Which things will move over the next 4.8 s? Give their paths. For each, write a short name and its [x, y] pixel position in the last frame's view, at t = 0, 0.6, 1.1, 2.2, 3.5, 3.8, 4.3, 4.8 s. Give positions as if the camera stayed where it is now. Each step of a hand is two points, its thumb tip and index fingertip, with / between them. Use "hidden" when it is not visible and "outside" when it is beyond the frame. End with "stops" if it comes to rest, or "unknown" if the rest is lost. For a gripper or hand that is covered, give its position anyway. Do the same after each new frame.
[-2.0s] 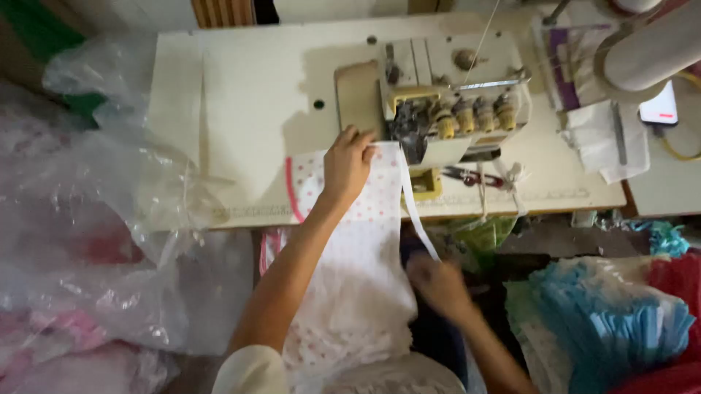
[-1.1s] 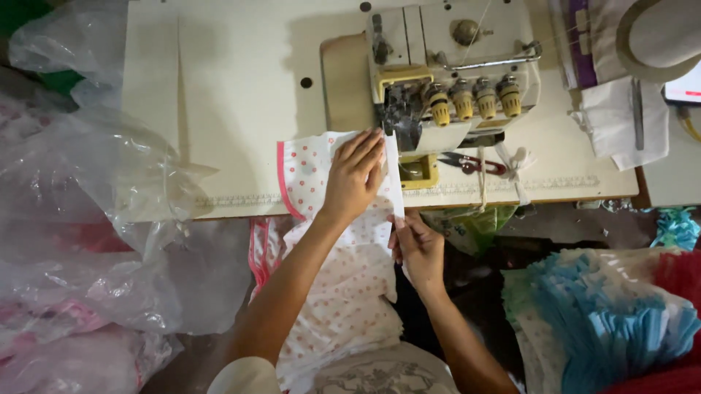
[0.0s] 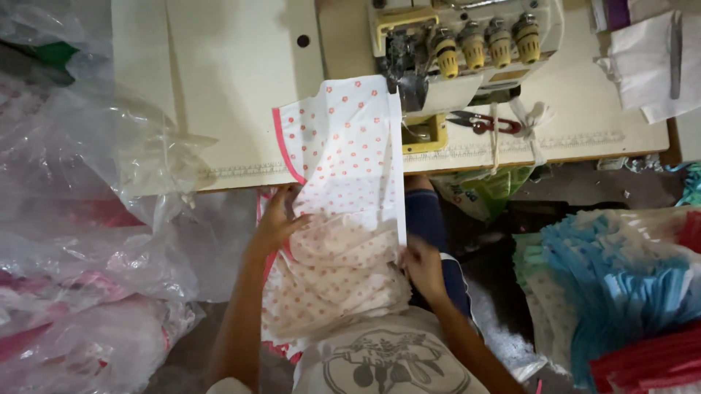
white elastic strip: [399, 181] [405, 172] [404, 137] [410, 173] [397, 127] [398, 95] [427, 190] [459, 202]
pink-dotted white garment: [345, 181] [348, 179] [337, 143] [335, 135] [330, 118] [329, 86] [334, 64] [290, 88]
left hand: [313, 219]/[301, 187] [275, 244]/[271, 257] [254, 177]/[251, 185] [315, 194]/[307, 202] [253, 162]/[251, 176] [247, 125]/[245, 140] [317, 78]/[310, 60] [323, 200]/[321, 191]
right hand: [405, 252]/[402, 248] [415, 267]/[412, 271] [407, 196]/[404, 187] [416, 242]/[408, 247] [409, 173]/[409, 168] [399, 122]/[404, 118] [452, 297]/[454, 289] [440, 294]/[429, 297]

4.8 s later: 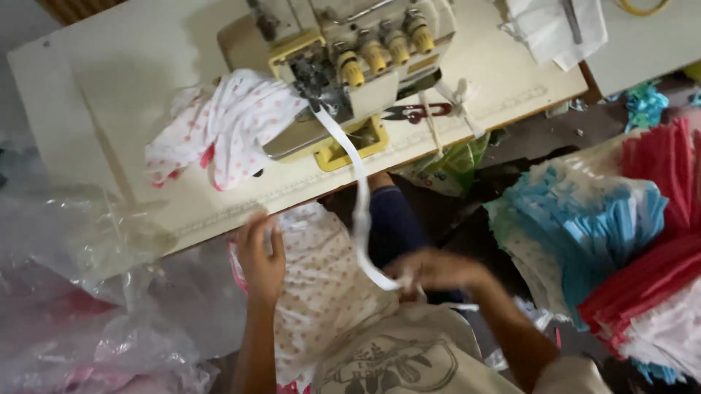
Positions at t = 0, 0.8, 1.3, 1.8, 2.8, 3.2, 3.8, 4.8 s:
white elastic strip: [360, 202] [305, 221] [305, 221] [305, 221] [344, 189] [347, 178] [335, 172] [324, 145]
pink-dotted white garment: [323, 279] [312, 282] [322, 276] [295, 221] [309, 211] [308, 207] [291, 187] [273, 151]
left hand: [277, 226]/[271, 218] [292, 212]/[293, 208] [307, 213]/[311, 207] [277, 115]/[279, 113] [298, 182]/[290, 170] [265, 247]/[261, 258] [212, 240]/[205, 258] [287, 223]/[265, 206]
right hand: [407, 284]/[401, 289] [430, 251]/[424, 239] [349, 245]/[346, 218] [355, 288]/[346, 276] [379, 267]/[374, 282] [372, 247]/[378, 255] [378, 239]/[367, 231] [328, 164]/[338, 160]

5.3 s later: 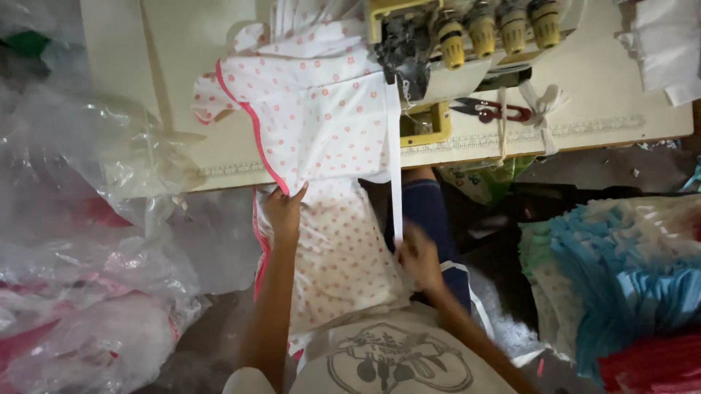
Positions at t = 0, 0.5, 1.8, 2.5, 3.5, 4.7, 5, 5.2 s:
white elastic strip: [395, 164] [405, 178] [396, 152] [402, 192] [403, 173] [392, 160] [403, 180] [405, 178]
pink-dotted white garment: [318, 115] [331, 161] [301, 51] [213, 13] stops
pink-dotted white garment: [334, 257] [334, 257] [334, 257] [329, 262] [336, 203] [339, 177] [343, 181] [338, 184]
left hand: [307, 187]/[299, 194] [277, 239]/[268, 261] [278, 67]/[246, 74] [337, 200]/[338, 195] [339, 95]/[353, 94] [305, 204]/[300, 198] [265, 233]/[262, 237] [249, 215]/[250, 219]
right hand: [397, 243]/[399, 227] [410, 267]/[413, 269] [410, 210]/[410, 209] [478, 253]/[483, 251] [387, 264]/[386, 255] [386, 218]/[383, 219] [412, 273]/[417, 289] [414, 263]/[405, 256]

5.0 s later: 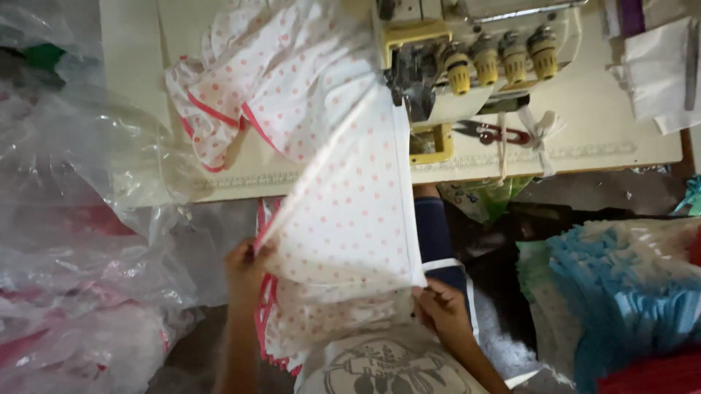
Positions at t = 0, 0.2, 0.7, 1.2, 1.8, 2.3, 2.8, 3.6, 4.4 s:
white elastic strip: [407, 197] [410, 195] [404, 154] [404, 196] [406, 182] [405, 153] [402, 136] [422, 201] [416, 203]
pink-dotted white garment: [350, 197] [346, 199] [321, 142] [327, 132] [342, 173] [329, 143] [302, 89] [234, 57] [234, 57]
pink-dotted white garment: hidden [336, 265] [336, 265] [336, 265] [336, 265] [336, 265] [336, 265] [330, 277] [324, 230]
left hand: [272, 246]/[269, 251] [257, 229]/[258, 233] [216, 129]/[209, 143] [203, 174]/[216, 174] [280, 244]/[274, 257] [249, 173]/[246, 189] [217, 84]/[215, 102] [350, 206]/[347, 203] [375, 102]/[371, 109]
right hand: [416, 289]/[421, 305] [420, 279]/[411, 271] [408, 188]/[405, 179] [411, 288]/[404, 296] [411, 256]/[403, 250] [411, 204]/[407, 198] [408, 168]/[400, 171] [472, 250]/[484, 240] [384, 285]/[380, 279]

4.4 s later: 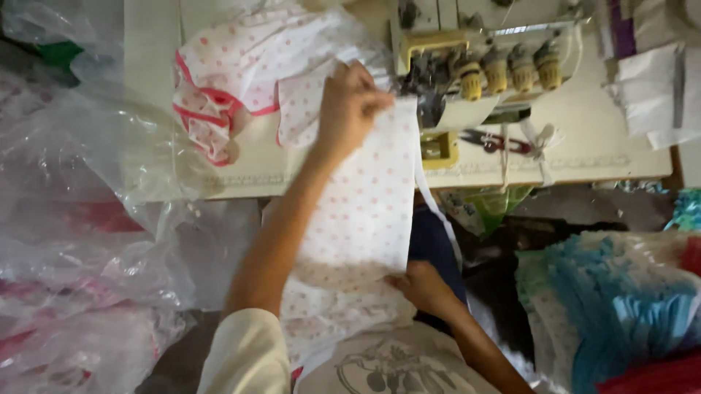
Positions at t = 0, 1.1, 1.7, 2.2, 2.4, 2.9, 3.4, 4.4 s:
white elastic strip: [427, 197] [405, 193] [418, 197] [417, 157] [412, 143] [409, 167] [416, 181] [426, 174]
pink-dotted white garment: [356, 202] [359, 194] [368, 183] [357, 134] [349, 115] [350, 135] [356, 159] [311, 83]
left hand: [391, 99]/[387, 105] [314, 220]/[307, 201] [275, 229]/[270, 234] [247, 142]/[235, 150] [233, 103]/[225, 117] [323, 218]/[305, 194] [276, 221]/[275, 232] [249, 128]/[230, 114]
right hand: [390, 280]/[386, 274] [406, 284]/[405, 258] [425, 280]/[419, 267] [423, 196]/[419, 188] [414, 164]/[414, 153] [403, 212]/[411, 193] [416, 240]/[410, 236] [436, 234]/[431, 231]

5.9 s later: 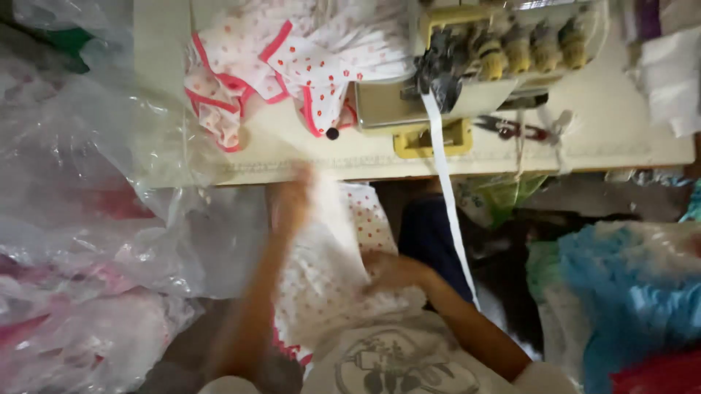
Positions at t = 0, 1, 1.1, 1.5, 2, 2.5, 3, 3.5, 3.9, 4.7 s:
white elastic strip: [447, 192] [431, 159] [429, 160] [422, 178] [435, 178] [435, 141] [439, 158] [428, 177] [420, 156] [436, 150]
pink-dotted white garment: [329, 246] [375, 196] [377, 196] [372, 187] [376, 179] [365, 136] [367, 125] [368, 133] [380, 134] [381, 121]
left hand: [316, 164]/[316, 158] [421, 119]/[427, 103] [417, 114]/[423, 98] [328, 209]/[311, 189] [290, 222]/[284, 229] [260, 136]/[253, 145] [253, 181]/[253, 170] [334, 197]/[325, 194] [340, 195]/[332, 198] [288, 155]/[283, 161]
right hand: [357, 295]/[349, 271] [434, 208]/[426, 214] [431, 215]/[421, 214] [422, 254]/[429, 228] [440, 260]/[433, 254] [440, 184]/[440, 173] [447, 218]/[440, 207] [426, 258]/[418, 258] [415, 206]/[415, 210] [445, 198]/[445, 189]

